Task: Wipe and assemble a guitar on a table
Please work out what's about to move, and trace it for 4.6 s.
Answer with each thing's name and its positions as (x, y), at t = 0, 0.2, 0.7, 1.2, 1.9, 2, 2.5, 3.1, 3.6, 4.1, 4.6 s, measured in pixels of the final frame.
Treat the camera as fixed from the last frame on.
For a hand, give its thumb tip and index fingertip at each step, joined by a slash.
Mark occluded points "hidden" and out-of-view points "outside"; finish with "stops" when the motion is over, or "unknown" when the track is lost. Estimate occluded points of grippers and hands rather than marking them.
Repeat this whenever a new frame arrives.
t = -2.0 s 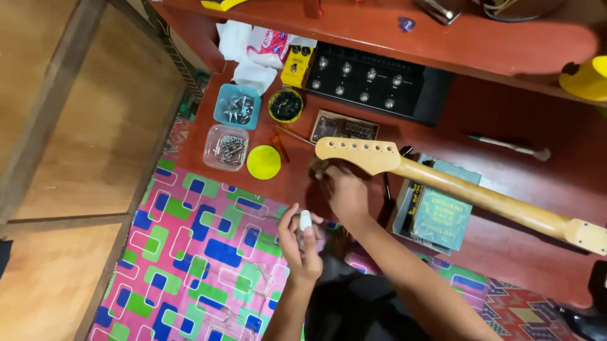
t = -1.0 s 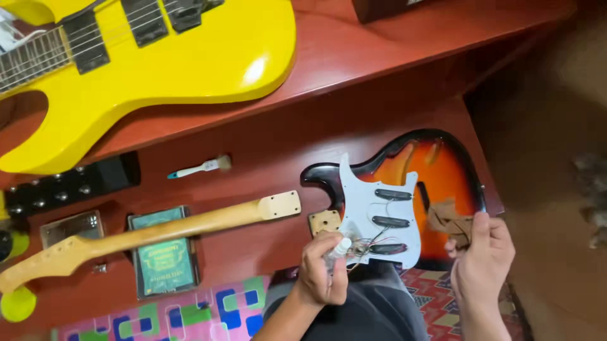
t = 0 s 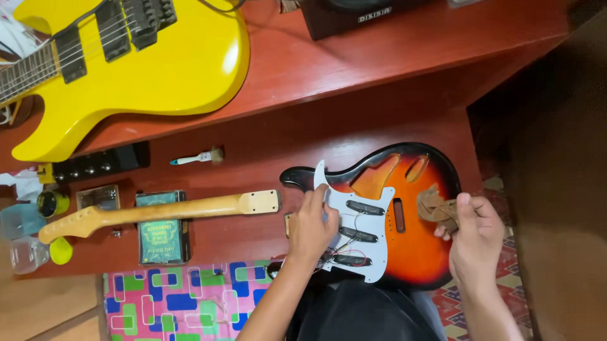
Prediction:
small clear spray bottle with white top: (324, 214) (325, 229) hidden hidden hidden (298, 292) (278, 293) (277, 281) (275, 280) (273, 273) (288, 266)
brown cloth: (436, 207) (440, 212) (457, 224) (484, 228) (429, 283) (418, 294) (378, 259) (358, 248) (375, 266) (321, 279) (276, 278)
white pickguard with pickups and wiring: (353, 230) (351, 228) (334, 224) (333, 223) (336, 233) (336, 235) (333, 238) (339, 227) (337, 228) (337, 227) (333, 233)
left hand: (327, 209)/(325, 186) (327, 230)/(326, 205) (365, 240)/(368, 215) (373, 233)/(376, 209) (325, 293)/(334, 263) (295, 299)/(301, 274) (291, 299)/(280, 273) (289, 283)/(280, 264) (288, 280)/(276, 264) (284, 276)/(285, 257) (295, 276)/(298, 252)
right hand: (463, 194)/(458, 213) (467, 199)/(460, 215) (487, 213)/(477, 230) (519, 220)/(505, 238) (449, 282)/(443, 292) (435, 296)/(429, 302) (376, 266)/(385, 251) (375, 260)/(360, 235) (385, 275)/(383, 260) (326, 291)/(329, 283) (286, 287)/(290, 272)

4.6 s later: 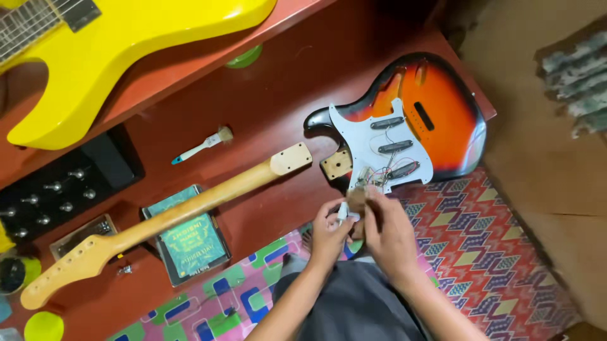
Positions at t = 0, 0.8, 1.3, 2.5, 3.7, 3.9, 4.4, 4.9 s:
small clear spray bottle with white top: (340, 215) (341, 222) (339, 227) (308, 209) (308, 162) (308, 162) (309, 162) (313, 162)
brown cloth: (358, 198) (354, 138) (347, 113) (425, 113) (428, 126) (410, 89) (361, 93) (389, 104)
white pickguard with pickups and wiring: (381, 149) (382, 149) (389, 142) (375, 152) (356, 150) (356, 150) (356, 146) (359, 145)
left hand: (354, 218)/(343, 199) (354, 223)/(346, 207) (352, 224)/(336, 211) (326, 197)/(299, 193) (325, 158)/(321, 158) (325, 157)/(321, 157) (326, 154)/(321, 156) (330, 154)/(326, 155)
right hand: (367, 208)/(369, 186) (352, 177)/(337, 149) (343, 156)/(327, 126) (447, 96)/(426, 95) (427, 110)/(431, 109) (418, 89)/(414, 86) (376, 98)/(364, 76) (396, 126)/(386, 107)

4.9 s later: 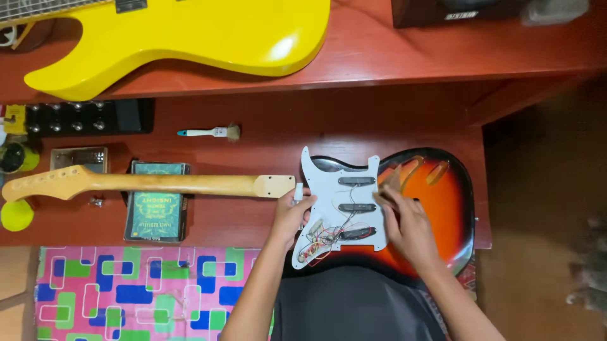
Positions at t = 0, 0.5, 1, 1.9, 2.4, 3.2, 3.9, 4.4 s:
small clear spray bottle with white top: (298, 195) (300, 192) (297, 191) (290, 205) (302, 241) (317, 248) (314, 223) (289, 244)
brown cloth: (390, 185) (391, 183) (378, 201) (390, 214) (383, 230) (366, 233) (344, 246) (350, 258)
left hand: (316, 197)/(313, 194) (317, 194)/(314, 190) (315, 193)/(311, 188) (308, 208)/(305, 193) (310, 246)/(314, 237) (318, 250)/(326, 242) (331, 228)/(328, 224) (307, 248)/(305, 238)
right hand: (385, 208)/(385, 186) (388, 207)/(386, 186) (369, 223)/(359, 206) (378, 239)/(382, 226) (361, 244)/(367, 230) (351, 247)/(358, 230) (331, 263)/(340, 244) (363, 267)/(380, 246)

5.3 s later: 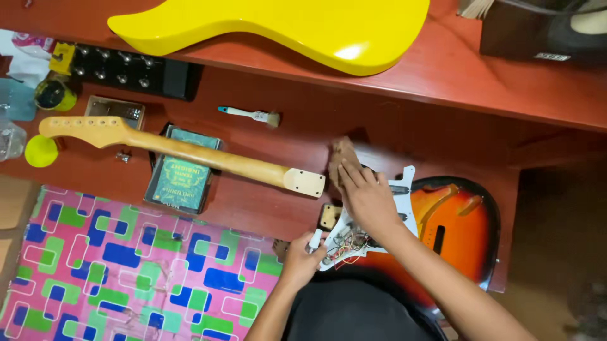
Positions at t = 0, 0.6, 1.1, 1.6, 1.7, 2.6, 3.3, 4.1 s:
brown cloth: (341, 159) (336, 152) (364, 184) (427, 202) (449, 201) (418, 180) (419, 207) (423, 216)
right hand: (341, 190)/(341, 165) (342, 171)/(337, 153) (361, 217)/(364, 205) (451, 202)/(444, 206) (477, 203)/(472, 208) (424, 176)/(420, 177) (415, 217)/(412, 215) (404, 230)/(399, 221)

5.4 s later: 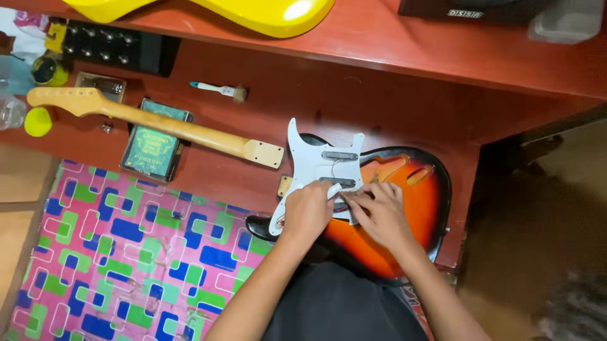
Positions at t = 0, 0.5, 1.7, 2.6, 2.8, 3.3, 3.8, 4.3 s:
small clear spray bottle with white top: (333, 191) (328, 191) (282, 226) (295, 201) (292, 200) (290, 201) (252, 207) (269, 206)
brown cloth: (358, 195) (369, 213) (372, 251) (323, 222) (322, 223) (306, 227) (269, 238) (274, 218)
left hand: (327, 200)/(328, 192) (330, 199)/(328, 194) (277, 228)/(289, 221) (305, 209)/(302, 207) (302, 206)/(296, 207) (300, 209)/(292, 209) (264, 213)/(268, 205) (277, 217)/(285, 211)
right hand: (351, 204)/(350, 203) (361, 223)/(361, 222) (388, 272)/(380, 263) (305, 223)/(308, 218) (303, 224)/(306, 219) (290, 240)/(291, 233) (281, 251)/(284, 241) (263, 232)/(269, 225)

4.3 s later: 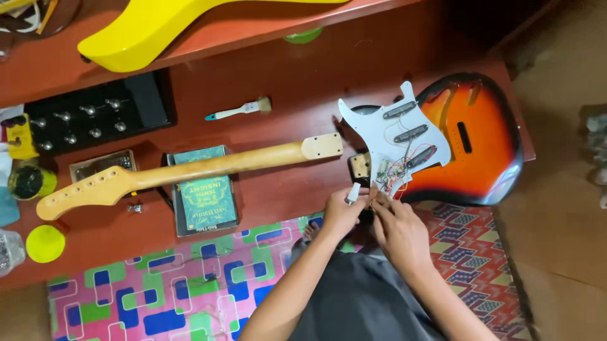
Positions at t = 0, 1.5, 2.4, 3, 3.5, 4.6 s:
small clear spray bottle with white top: (352, 195) (353, 202) (347, 200) (341, 198) (344, 197) (389, 132)
brown cloth: (377, 197) (361, 132) (376, 135) (357, 137) (360, 130) (421, 125)
white pickguard with pickups and wiring: (396, 138) (391, 158) (387, 160) (384, 158) (398, 149) (398, 142)
left hand: (369, 199)/(369, 191) (362, 204)/(364, 193) (358, 200)/(360, 188) (356, 198)/(358, 188) (359, 199)/(360, 192) (404, 135)/(386, 135)
right hand: (374, 215)/(374, 207) (371, 150)/(366, 147) (385, 159)/(384, 158) (367, 143)/(358, 149) (355, 150)/(356, 153) (428, 137)/(425, 135)

